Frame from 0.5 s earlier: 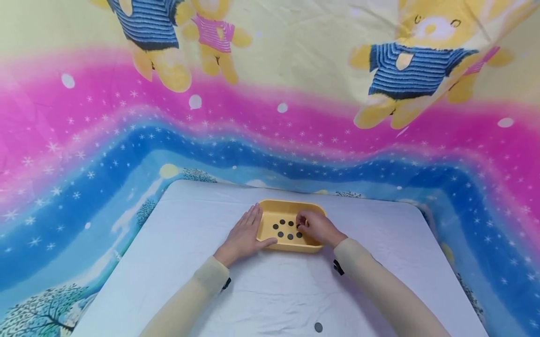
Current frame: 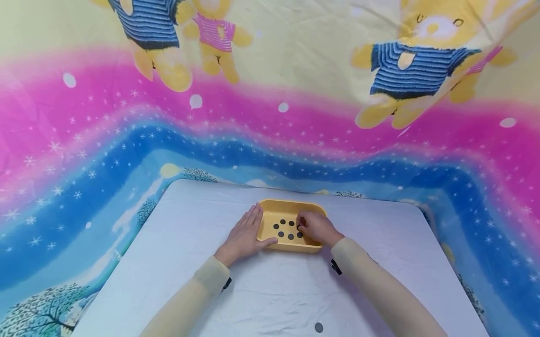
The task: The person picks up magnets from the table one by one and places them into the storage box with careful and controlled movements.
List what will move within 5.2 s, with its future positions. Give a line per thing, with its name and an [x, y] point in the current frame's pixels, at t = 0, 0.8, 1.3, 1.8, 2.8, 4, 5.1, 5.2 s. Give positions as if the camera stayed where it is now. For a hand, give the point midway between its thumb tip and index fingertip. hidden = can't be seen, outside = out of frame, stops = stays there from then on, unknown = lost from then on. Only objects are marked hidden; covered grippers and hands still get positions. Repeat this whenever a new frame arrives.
right hand: [301, 228] [301, 229] [301, 224] [307, 227] [322, 257] [320, 322] [322, 331] [322, 331]

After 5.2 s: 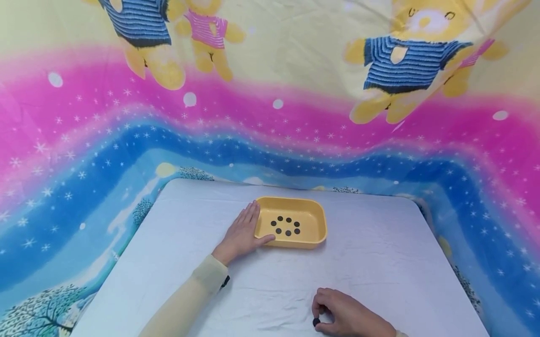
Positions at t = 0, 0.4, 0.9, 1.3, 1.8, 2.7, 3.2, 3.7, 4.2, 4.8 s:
small round black magnet: [316, 322] [315, 324] [307, 308] [301, 279] [300, 251] [294, 221] [290, 221] [286, 223] stops
right hand: [319, 326] [317, 330] [310, 311] [305, 282] [303, 254] [296, 224] [292, 223] [288, 225] stops

